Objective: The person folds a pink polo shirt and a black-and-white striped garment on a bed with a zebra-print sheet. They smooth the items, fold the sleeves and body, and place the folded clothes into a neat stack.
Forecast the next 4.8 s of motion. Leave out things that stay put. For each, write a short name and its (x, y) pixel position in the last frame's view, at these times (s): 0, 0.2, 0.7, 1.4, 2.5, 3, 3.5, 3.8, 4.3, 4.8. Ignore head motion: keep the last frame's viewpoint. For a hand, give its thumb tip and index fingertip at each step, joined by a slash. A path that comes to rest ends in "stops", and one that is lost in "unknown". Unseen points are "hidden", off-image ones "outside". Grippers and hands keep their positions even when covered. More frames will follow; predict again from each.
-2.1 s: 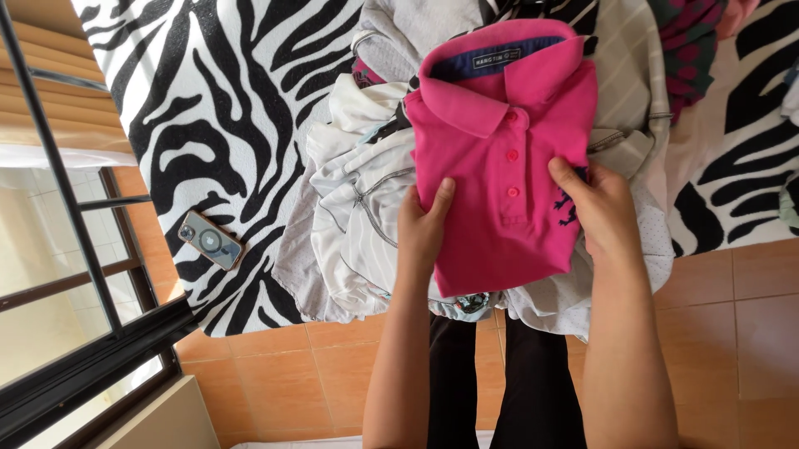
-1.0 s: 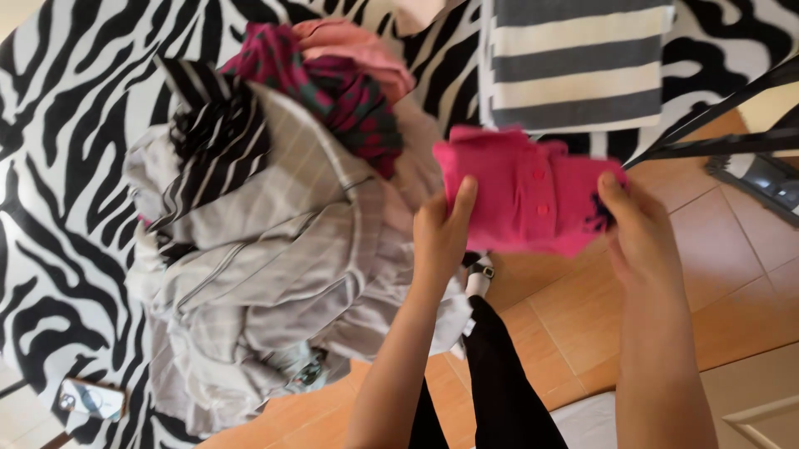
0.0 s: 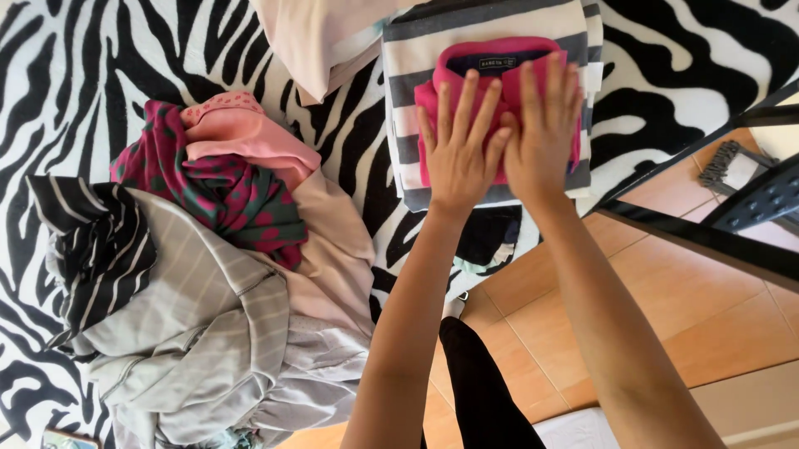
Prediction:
black-and-white striped garment with grey inside: (162, 293) (162, 293) (162, 293) (162, 293) outside outside outside outside outside outside
left hand: (496, 127)/(476, 85) (486, 126)/(478, 88) (492, 145)/(475, 104) (131, 375)/(85, 370) outside outside outside outside outside outside
right hand: (509, 112)/(536, 64) (494, 119)/(508, 78) (503, 126)/(522, 85) (207, 326)/(194, 309) outside outside outside outside outside outside

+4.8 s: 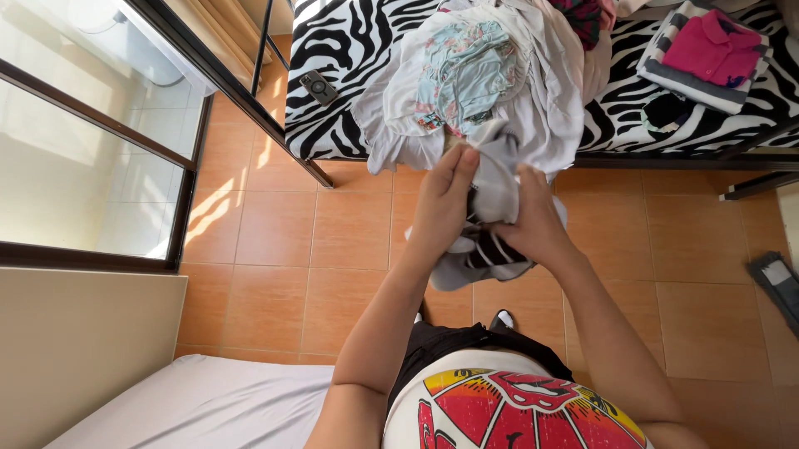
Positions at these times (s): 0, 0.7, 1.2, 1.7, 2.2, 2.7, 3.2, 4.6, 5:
black-and-white striped garment with grey inside: (493, 212) (499, 217) (521, 204) (499, 201) (488, 231) (475, 210) (536, 211) (521, 208) (538, 200)
left hand: (472, 155)/(475, 174) (480, 176)/(489, 160) (474, 218)/(475, 203) (459, 177)/(454, 158) (488, 172)/(506, 182) (450, 166)/(422, 142) (466, 216)/(466, 205) (502, 207)/(495, 195) (511, 153)/(516, 154)
right hand: (492, 220)/(522, 164) (490, 225)/(501, 189) (563, 177)/(565, 157) (538, 201)/(552, 172) (512, 215)/(522, 195) (525, 189)/(516, 177) (593, 151)/(590, 150) (573, 143)/(563, 139) (576, 194)/(588, 188)

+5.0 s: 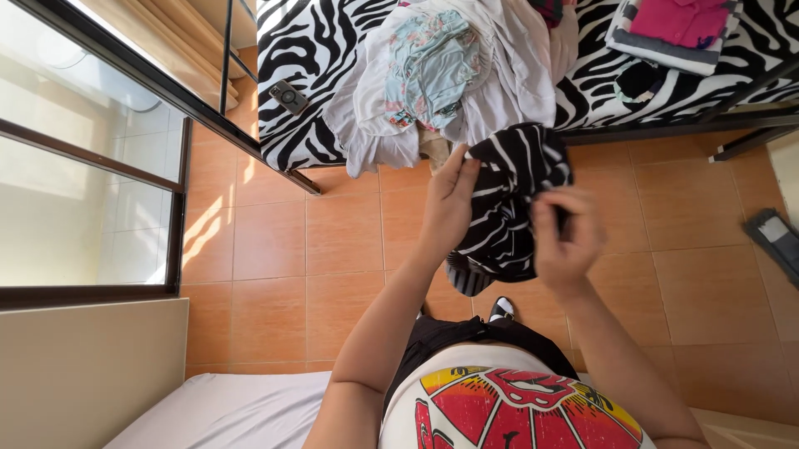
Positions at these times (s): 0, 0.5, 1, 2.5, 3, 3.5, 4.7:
black-and-white striped garment with grey inside: (506, 206) (483, 221) (501, 226) (542, 199) (553, 202) (539, 201) (528, 179)
left hand: (476, 159)/(482, 158) (442, 170)/(436, 169) (484, 200)/(486, 197) (471, 231)/(468, 209) (463, 247)/(470, 234) (394, 188)/(392, 147) (487, 167)/(479, 136)
right hand: (542, 198)/(553, 191) (548, 172)/(525, 186) (537, 181)/(523, 194) (607, 168)/(613, 139) (591, 188)/(608, 149) (635, 181)/(647, 154) (522, 217)/(517, 203)

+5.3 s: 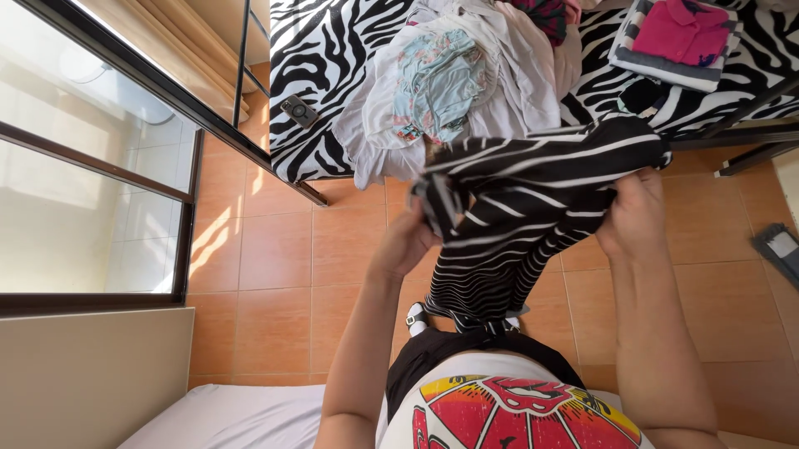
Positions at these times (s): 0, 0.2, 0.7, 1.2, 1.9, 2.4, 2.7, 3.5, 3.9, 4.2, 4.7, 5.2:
black-and-white striped garment with grey inside: (524, 206) (526, 194) (516, 205) (508, 197) (545, 225) (520, 220) (499, 216) (510, 218) (514, 215) (491, 227) (488, 201) (495, 205)
left hand: (425, 200)/(453, 194) (434, 207)/(463, 198) (446, 184)/(467, 193) (426, 199)/(452, 188) (440, 209)/(462, 198) (402, 186)/(427, 192) (385, 175)/(401, 180) (378, 192)/(385, 191) (390, 187)/(383, 168) (410, 183)/(391, 163) (506, 207)/(489, 199) (516, 226)/(507, 220)
right hand: (610, 153)/(598, 148) (597, 155)/(586, 148) (556, 179)/(543, 179) (613, 188)/(561, 177) (647, 221)/(600, 199) (649, 172)/(621, 171) (624, 191)/(614, 175) (667, 176)/(658, 179) (664, 179)/(670, 177) (578, 194)/(576, 181) (515, 190)/(508, 188) (531, 193)/(516, 191)

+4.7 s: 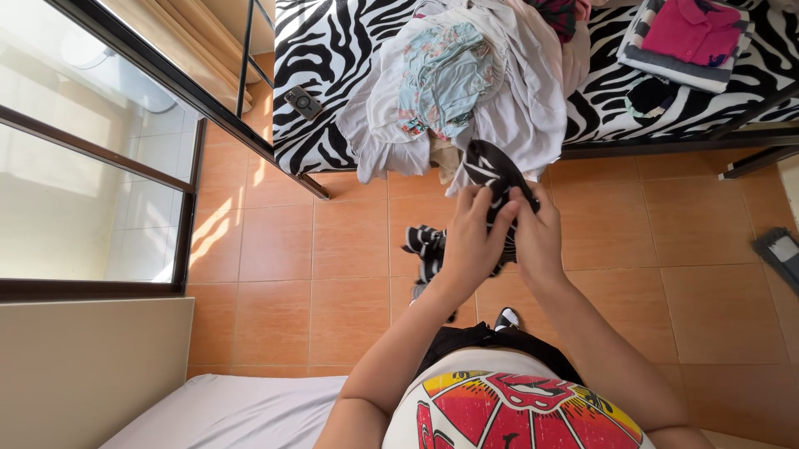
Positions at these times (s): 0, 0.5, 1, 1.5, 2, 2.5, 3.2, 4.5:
black-and-white striped garment with grey inside: (493, 200) (501, 203) (495, 212) (514, 229) (513, 209) (516, 217) (514, 205) (482, 246)
left hand: (512, 205)/(495, 197) (522, 225)/(512, 218) (503, 227)/(514, 204) (491, 216)/(485, 197) (524, 231)/(490, 186) (516, 217)/(511, 195) (386, 180)/(382, 159) (429, 200)/(435, 214)
right hand: (520, 188)/(513, 186) (537, 191)/(521, 189) (509, 223)/(530, 172) (550, 212)/(555, 165) (539, 187)/(545, 169) (520, 204)/(504, 181) (619, 163)/(637, 158) (538, 206)/(533, 199)

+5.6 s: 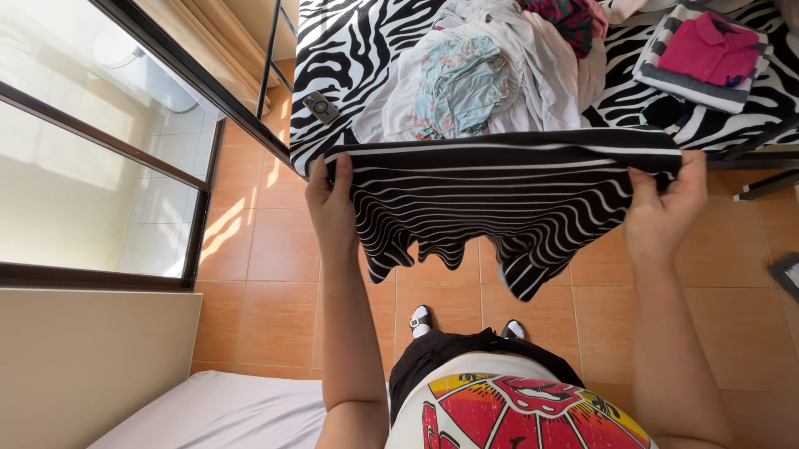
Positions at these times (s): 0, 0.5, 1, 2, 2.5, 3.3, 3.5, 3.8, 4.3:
black-and-white striped garment with grey inside: (499, 193) (517, 238) (546, 226) (540, 213) (488, 193) (483, 224) (483, 220) (500, 209) (512, 209)
left hand: (347, 157)/(355, 154) (269, 236)/(284, 199) (465, 124)/(515, 141) (531, 151)/(532, 137) (487, 139)/(481, 131) (477, 185)/(476, 176) (464, 179)/(459, 169) (468, 180)/(458, 164) (491, 189)/(477, 158)
right hand: (633, 162)/(655, 148) (766, 227)/(766, 210) (614, 123)/(624, 110) (579, 116)/(586, 101) (537, 216)/(547, 177) (507, 255)/(517, 214) (531, 240)/(544, 202) (562, 193)/(565, 177) (549, 225)/(548, 209)

